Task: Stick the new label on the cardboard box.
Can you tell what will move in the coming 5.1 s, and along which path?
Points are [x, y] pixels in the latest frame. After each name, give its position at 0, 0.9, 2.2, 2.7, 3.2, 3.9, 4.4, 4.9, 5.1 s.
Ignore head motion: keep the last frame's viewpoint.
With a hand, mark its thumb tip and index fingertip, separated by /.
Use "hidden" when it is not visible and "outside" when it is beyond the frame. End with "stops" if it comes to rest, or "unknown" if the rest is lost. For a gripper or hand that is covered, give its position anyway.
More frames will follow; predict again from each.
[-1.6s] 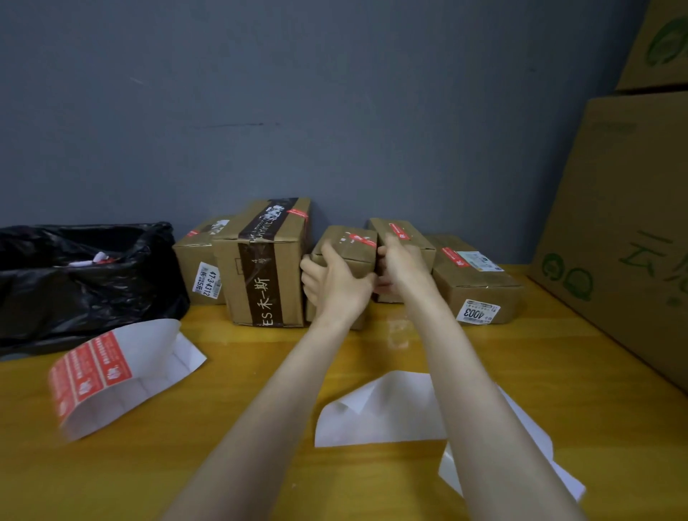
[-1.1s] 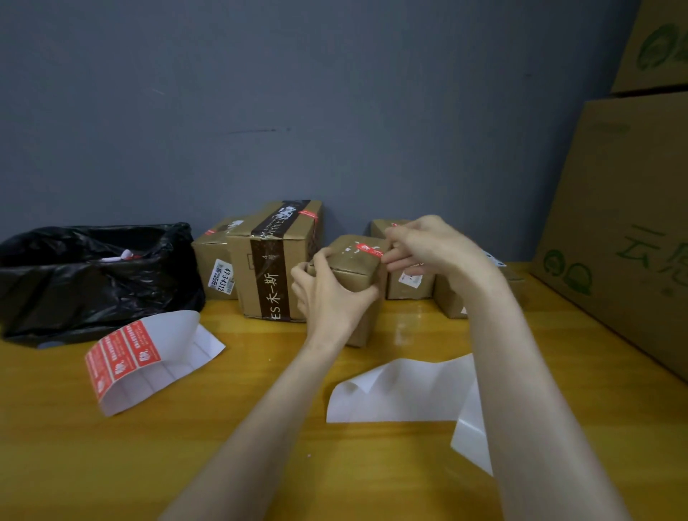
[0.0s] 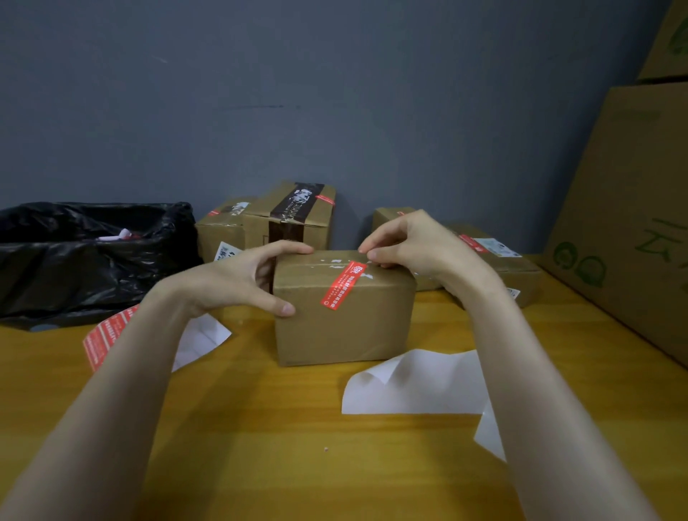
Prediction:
left hand: [299, 314]/[320, 250] [342, 300]/[353, 248] [346, 264]/[353, 252] [334, 260]/[355, 255] stops
right hand: [368, 251]/[358, 249] [349, 255]/[347, 262] [361, 259]/[359, 259] [361, 252]/[359, 260] [354, 249]/[349, 236] [348, 260]/[349, 261] [342, 266]/[350, 264] [342, 266]/[351, 267] [337, 269]/[350, 266]

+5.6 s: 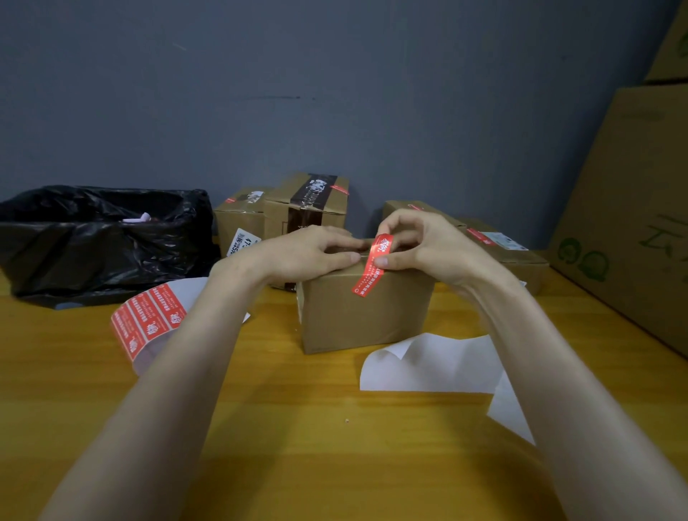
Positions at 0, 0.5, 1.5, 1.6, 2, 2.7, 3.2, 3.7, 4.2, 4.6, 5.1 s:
small brown cardboard box: [365, 298] [364, 295] [364, 286] [365, 286] [372, 288] [371, 285] [370, 284] [371, 283] [362, 285] stops
red label sticker: [373, 266] [369, 256] [368, 249] [368, 248] [373, 234] [372, 234] [374, 235] [393, 227] [381, 211] [371, 226] [383, 218]
left hand: [361, 256]/[373, 242] [353, 279]/[368, 236] [361, 263]/[365, 234] [356, 260]/[357, 225] [358, 249]/[360, 236] [356, 247]/[359, 233] [356, 244]/[361, 232] [353, 245]/[360, 233] [346, 285]/[358, 230] [396, 204]/[396, 179] [387, 188]/[385, 186]
right hand: [371, 262]/[379, 243] [368, 251]/[369, 228] [369, 245]/[384, 233] [371, 245]/[387, 229] [371, 243]/[379, 200] [365, 239]/[374, 229] [365, 239]/[378, 233] [382, 229]/[398, 222] [401, 187]/[385, 205] [386, 226]/[364, 223] [394, 224]/[381, 212]

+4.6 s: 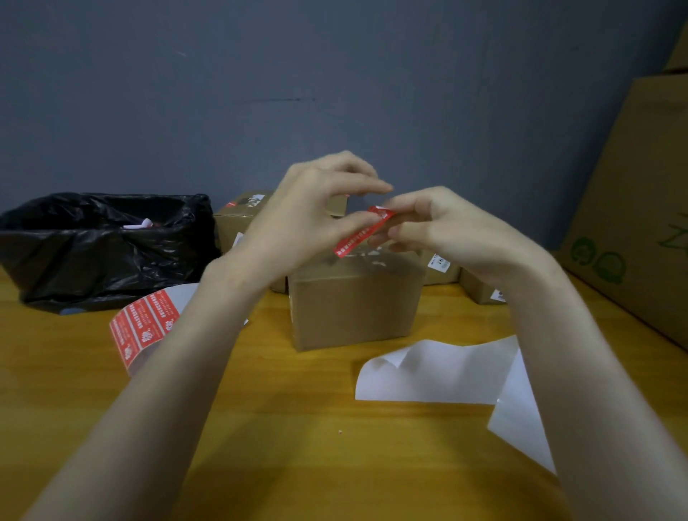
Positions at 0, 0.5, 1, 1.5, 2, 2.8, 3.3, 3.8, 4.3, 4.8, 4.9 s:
red label sticker: [362, 232] [374, 223] [388, 230] [369, 214] [364, 222] [365, 225] [359, 233] [353, 248] stops
left hand: [387, 209]/[389, 182] [377, 193]/[376, 190] [385, 199]/[384, 198] [353, 189]/[348, 185] [337, 203]/[337, 205] [338, 216]/[336, 219] [336, 225]/[328, 239] [331, 237]/[325, 248] [330, 241]/[326, 253] stops
right hand: [379, 232]/[354, 229] [385, 230]/[373, 216] [377, 247]/[382, 208] [381, 245]/[372, 226] [384, 238]/[381, 221] [389, 220]/[393, 212] [376, 218]/[395, 212] [376, 232]/[389, 225] [379, 236]/[389, 224] stops

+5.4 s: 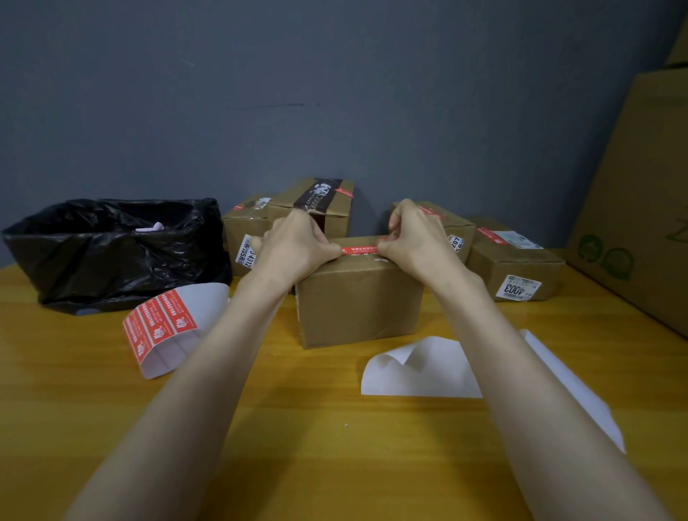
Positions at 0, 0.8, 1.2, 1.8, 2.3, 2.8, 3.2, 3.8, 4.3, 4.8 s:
small brown cardboard box: [360, 292] [360, 292] [360, 292] [360, 292] [360, 292] [360, 292] [360, 291] [360, 291] [356, 289] [388, 251]
left hand: [338, 244]/[331, 251] [295, 239]/[356, 236] [301, 240]/[350, 237] [296, 242]/[344, 250] [292, 244]/[339, 239] [290, 250]/[334, 249] [296, 255]/[326, 236] [329, 276]/[334, 240] [331, 299]/[306, 252] [325, 234]/[331, 216]
right hand: [381, 243]/[389, 227] [395, 242]/[348, 241] [411, 240]/[366, 233] [416, 246]/[375, 244] [410, 251]/[365, 234] [414, 256]/[384, 252] [414, 260]/[387, 232] [437, 300]/[411, 250] [424, 301]/[408, 268] [439, 201]/[438, 208]

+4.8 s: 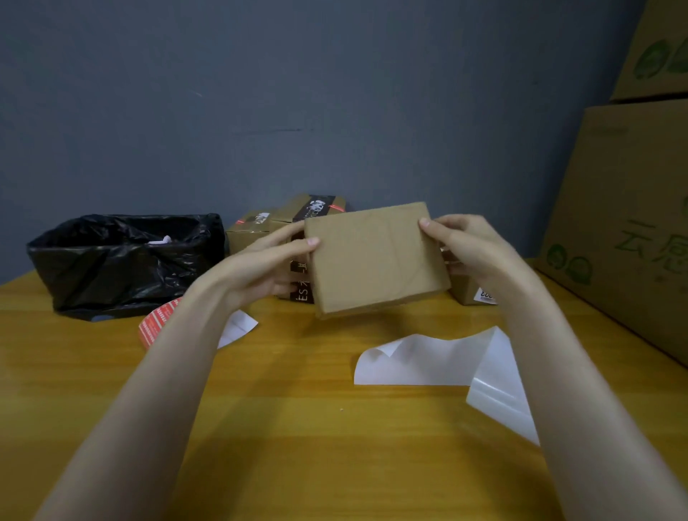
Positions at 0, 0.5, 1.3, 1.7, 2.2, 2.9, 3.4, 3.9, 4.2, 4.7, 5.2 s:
small brown cardboard box: [376, 259] [344, 248] [360, 290] [356, 295] stops
left hand: [323, 244]/[327, 229] [280, 219]/[307, 258] [304, 243]/[303, 258] [316, 255]/[312, 237] [319, 256]/[324, 245] [325, 257]/[322, 246] stops
right hand: [419, 216]/[418, 222] [390, 282]/[395, 177] [387, 295]/[390, 233] [382, 295]/[385, 245] [341, 255]/[331, 260] [332, 265]/[330, 269] [337, 259]/[335, 263] [338, 262]/[336, 265] [340, 262]/[338, 265] [343, 263]/[343, 265] [347, 267]/[341, 261]

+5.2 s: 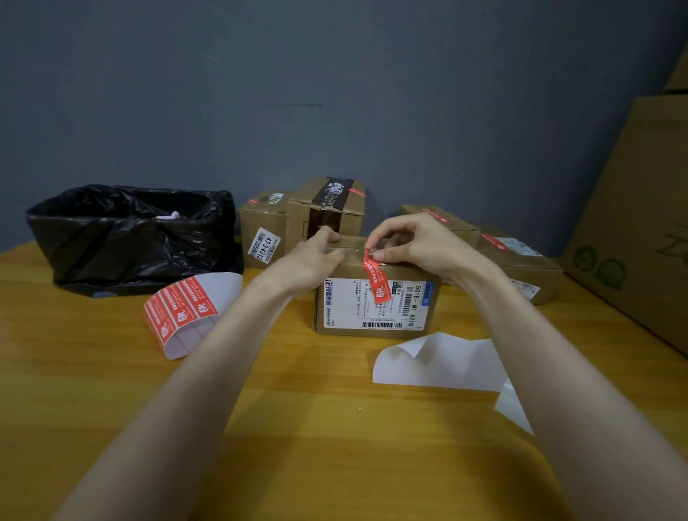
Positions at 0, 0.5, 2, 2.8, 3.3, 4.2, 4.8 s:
left hand: [346, 245]/[343, 237] [347, 245]/[344, 237] [377, 253]/[372, 255] [379, 255]/[374, 251] [378, 260]/[368, 255] [339, 247]/[379, 249] [362, 268]/[363, 245]
right hand: [370, 256]/[366, 249] [366, 255]/[357, 238] [387, 252]/[371, 229] [382, 256]/[372, 246] [382, 259]/[369, 248] [372, 273]/[381, 268] [390, 284]/[389, 280]

